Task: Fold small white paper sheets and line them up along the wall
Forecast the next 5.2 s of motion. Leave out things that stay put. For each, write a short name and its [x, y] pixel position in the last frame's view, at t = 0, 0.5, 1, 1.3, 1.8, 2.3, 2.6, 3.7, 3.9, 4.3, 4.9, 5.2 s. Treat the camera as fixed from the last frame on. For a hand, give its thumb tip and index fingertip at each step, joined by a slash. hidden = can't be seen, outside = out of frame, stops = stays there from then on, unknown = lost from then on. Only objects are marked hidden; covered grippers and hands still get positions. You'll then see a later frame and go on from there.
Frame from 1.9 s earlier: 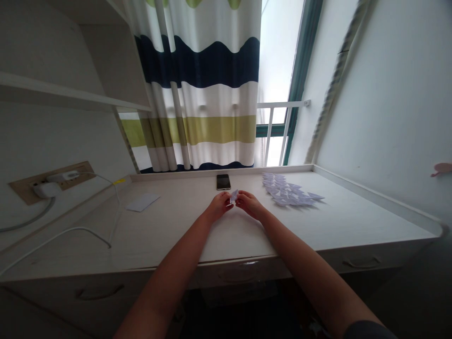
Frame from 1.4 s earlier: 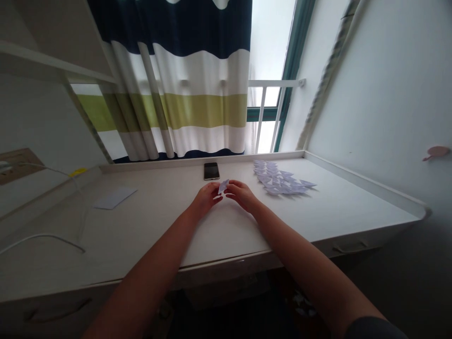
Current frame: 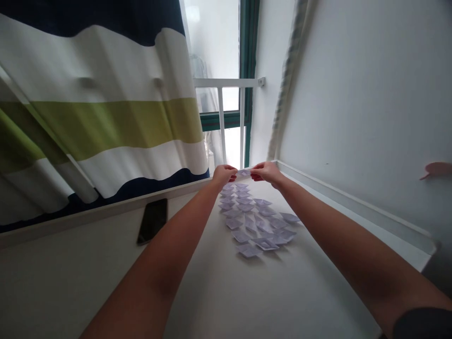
left hand: [239, 171]/[237, 172] [234, 179]/[237, 178] [232, 180]/[235, 180] [225, 173]/[228, 175] [166, 193]/[172, 194] outside outside outside outside outside outside outside
right hand: [248, 173]/[250, 173] [247, 181]/[246, 181] [245, 180]/[245, 182] [248, 176]/[248, 179] [179, 194]/[180, 197] outside outside outside outside outside outside outside

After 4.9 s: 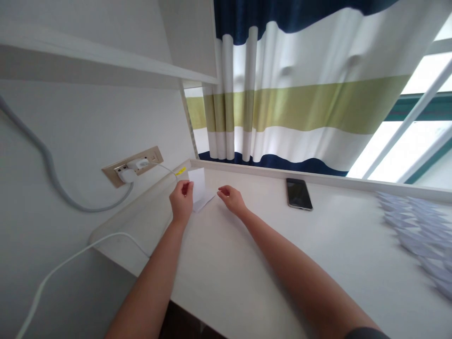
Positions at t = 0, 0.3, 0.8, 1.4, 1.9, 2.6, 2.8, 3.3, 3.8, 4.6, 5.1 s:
small white paper sheet: [196, 184] [240, 182] [338, 221] [331, 242] [329, 242] [333, 252] [331, 251] [329, 251] [340, 252] [339, 252] [334, 249]
left hand: [193, 183]/[193, 184] [230, 178]/[228, 180] [322, 218]/[313, 218] [321, 237]/[306, 231] [318, 237]/[307, 226] [322, 234]/[319, 231] [326, 244]/[319, 222] [325, 245]/[318, 227] [329, 245]/[322, 236] [331, 249]/[320, 241] [325, 242]/[317, 238]
right hand: [219, 193]/[218, 190] [248, 185]/[249, 186] [348, 224]/[347, 225] [340, 247]/[343, 245] [339, 247]/[342, 241] [342, 248]/[334, 241] [338, 252]/[336, 237] [331, 253]/[328, 244] [341, 253]/[337, 243] [337, 251]/[335, 242] [339, 249]/[337, 246]

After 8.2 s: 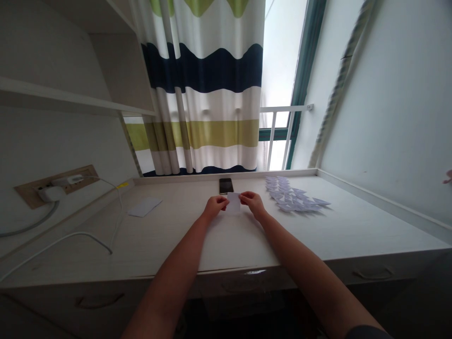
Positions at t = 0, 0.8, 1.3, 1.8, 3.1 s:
right hand: [238, 196]/[240, 196] [236, 197]/[239, 197] [235, 202]/[237, 198] [238, 200]/[236, 197] [232, 203]/[233, 200]

